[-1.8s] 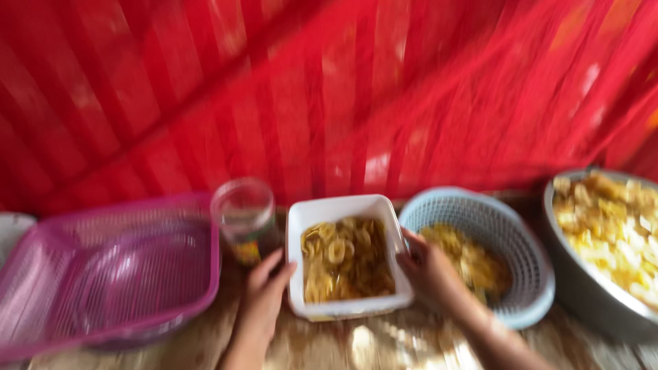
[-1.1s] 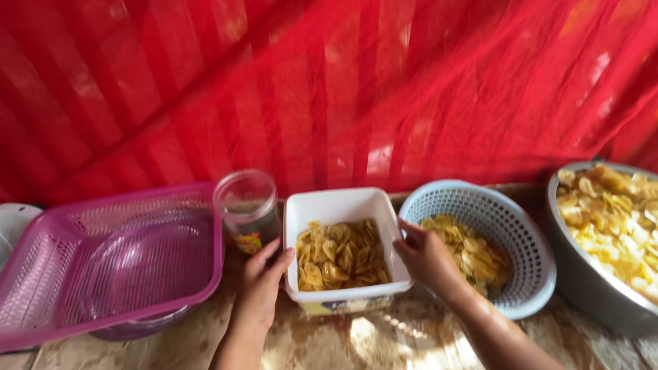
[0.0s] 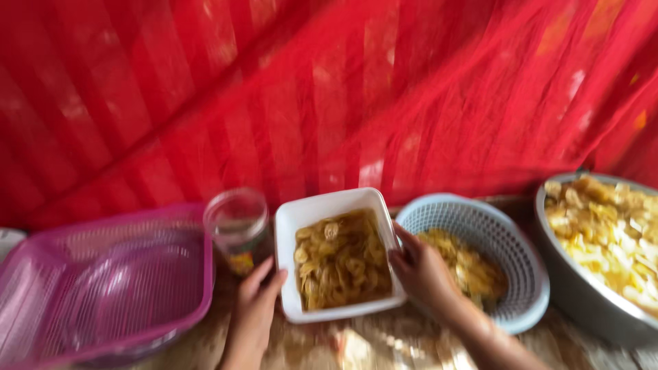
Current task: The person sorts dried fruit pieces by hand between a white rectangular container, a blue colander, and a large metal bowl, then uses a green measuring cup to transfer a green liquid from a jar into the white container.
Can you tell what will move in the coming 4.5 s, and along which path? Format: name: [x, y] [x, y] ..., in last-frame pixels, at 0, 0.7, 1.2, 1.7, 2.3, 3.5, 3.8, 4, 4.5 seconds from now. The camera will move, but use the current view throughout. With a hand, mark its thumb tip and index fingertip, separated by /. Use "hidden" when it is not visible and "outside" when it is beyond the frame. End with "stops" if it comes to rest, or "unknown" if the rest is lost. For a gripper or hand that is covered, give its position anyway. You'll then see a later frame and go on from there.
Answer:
white rectangular plastic container: [339, 255] [341, 274] [343, 270] [352, 236] [506, 191] [514, 215] [515, 219] [519, 225] [524, 208]
left hand: [285, 269]/[282, 252] [286, 281]/[287, 265] [287, 283]/[289, 264] [296, 251]/[285, 226] [406, 279]/[394, 258] [404, 277]/[397, 259] [403, 284]/[396, 266] stops
right hand: [392, 254]/[395, 227] [394, 270]/[393, 243] [394, 266]/[394, 242] [398, 244]/[398, 229] [529, 224]/[521, 192] [545, 270]/[525, 246] [542, 272]/[518, 245] [549, 279]/[523, 252] [563, 267]/[543, 239]

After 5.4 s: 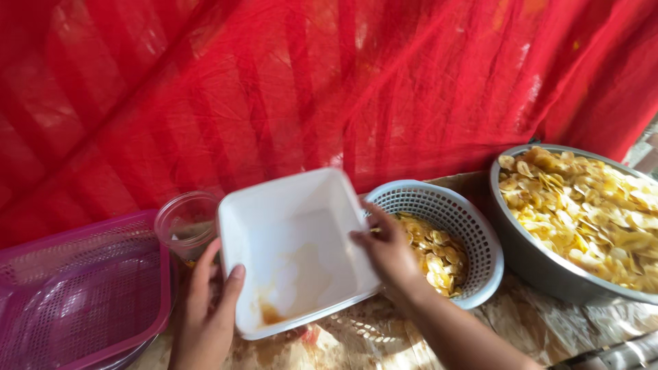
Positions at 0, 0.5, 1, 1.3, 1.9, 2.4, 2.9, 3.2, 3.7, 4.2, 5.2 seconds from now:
white rectangular plastic container: [296, 252] [291, 275] stops
handful of dried banana slices: hidden hidden hidden hidden [584, 198] [626, 200] [657, 195] [606, 153] [297, 246] [277, 289] [277, 289]
left hand: [229, 269]/[219, 240] [239, 287]/[227, 263] stops
right hand: [351, 234]/[358, 204] [596, 190]/[626, 181] [584, 220]/[623, 193] [572, 217]/[613, 187] [575, 214]/[600, 190] [604, 206]/[617, 188] [633, 194]/[637, 182] [616, 170]/[610, 157] [278, 251]/[286, 233] [525, 223]/[549, 194] [560, 238]/[578, 197]

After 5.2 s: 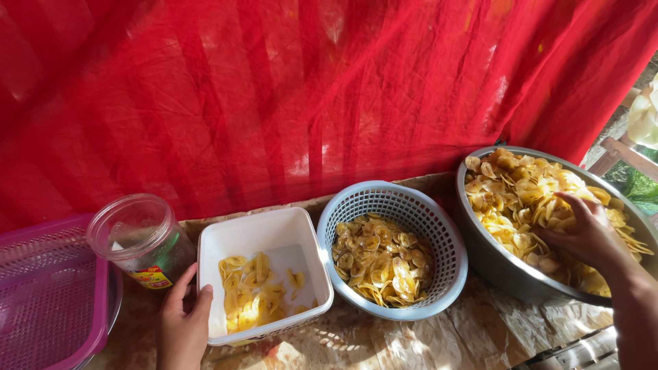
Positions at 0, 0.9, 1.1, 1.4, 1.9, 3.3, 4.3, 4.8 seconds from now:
handful of dried banana slices: [556, 213] [575, 208] [604, 206] [608, 189] [320, 218] hidden hidden hidden
handful of dried banana slices: hidden hidden hidden hidden hidden hidden [571, 222] [609, 187]
right hand: [538, 235]/[556, 194] [552, 223]/[573, 198] [585, 206]/[597, 191] [598, 171]/[584, 176] [311, 214]/[312, 177] [517, 197]/[541, 171] [558, 230]/[580, 203] [586, 185]/[586, 179]

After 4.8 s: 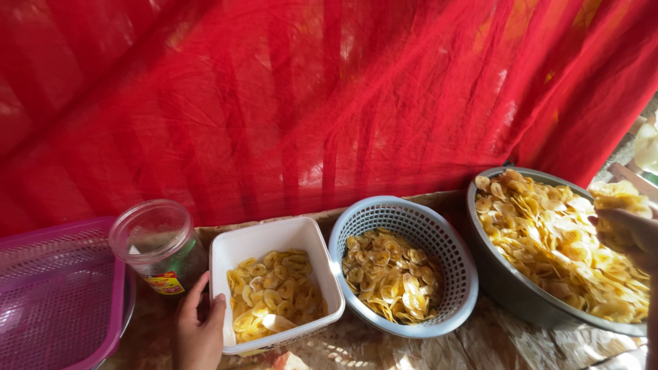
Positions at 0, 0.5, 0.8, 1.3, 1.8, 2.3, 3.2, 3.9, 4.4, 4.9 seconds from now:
handful of dried banana slices: [619, 209] [354, 210] [273, 279] hidden hidden hidden hidden hidden hidden hidden
handful of dried banana slices: hidden hidden hidden hidden hidden hidden [506, 186] [568, 215] [583, 221] hidden
left hand: [224, 295]/[212, 272] [228, 292]/[216, 270] [228, 290]/[215, 267] [228, 289]/[216, 266] [234, 300]/[220, 272] [226, 288]/[214, 264] [222, 290]/[210, 266] [222, 287]/[210, 263] [227, 285]/[215, 262] [222, 277]/[210, 257]
right hand: [596, 206]/[596, 199] [347, 230]/[345, 214] [280, 258]/[279, 235] [410, 239]/[401, 228] [367, 222]/[358, 209] [463, 193]/[478, 168] [496, 204]/[508, 184] [558, 212]/[565, 204] [570, 202]/[566, 199] unknown

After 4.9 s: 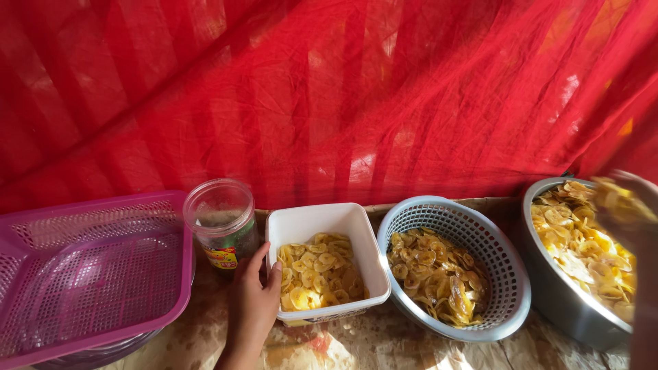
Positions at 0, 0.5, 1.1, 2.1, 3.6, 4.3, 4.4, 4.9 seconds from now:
clear plastic jar with yellow label: [223, 224] [232, 229] [247, 209] [260, 217] [268, 220] stops
green measuring scoop: [242, 229] [242, 229] [259, 220] hidden [363, 218] [277, 216] [285, 216] [346, 218]
left hand: [278, 264]/[267, 244] [205, 198]/[191, 186] [228, 186]/[227, 187] [252, 203]/[250, 196] [252, 201]/[254, 195] [257, 203]/[258, 193] [256, 202]/[257, 192] [250, 200]/[252, 194]

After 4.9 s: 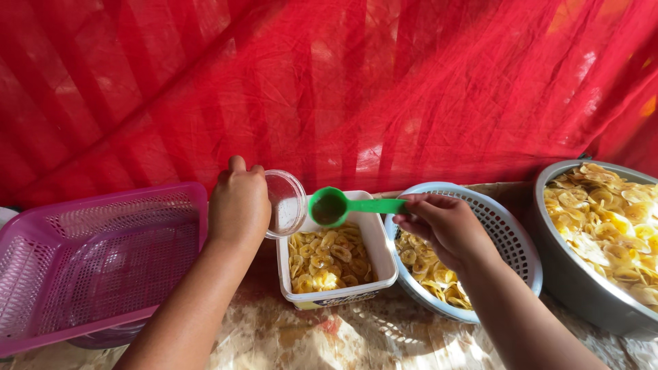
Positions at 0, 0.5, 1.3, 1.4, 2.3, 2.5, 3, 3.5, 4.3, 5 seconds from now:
clear plastic jar with yellow label: [275, 206] [274, 210] [273, 208] [271, 208] [268, 211] [269, 211] [270, 210] [260, 214] [238, 223] [237, 210]
green measuring scoop: [350, 207] [357, 213] [279, 208] [286, 207] [359, 209] [354, 198] [270, 219] [280, 211] [340, 209] [233, 208]
left hand: [252, 188]/[254, 183] [255, 189]/[257, 182] [257, 191]/[259, 182] [256, 191]/[258, 182] [243, 194]/[248, 185] [243, 194]/[248, 186] [247, 194]/[250, 186] [237, 191]/[240, 184] [212, 194]/[204, 195] [297, 260]/[284, 220]
right hand: [411, 201]/[401, 205] [400, 224]/[395, 214] [290, 205]/[286, 205] [305, 197]/[300, 201] [392, 228]/[386, 218] [392, 217]/[387, 205] [275, 216]/[271, 210] [337, 190]/[331, 196] [376, 221]/[372, 211] [342, 197]/[342, 183]

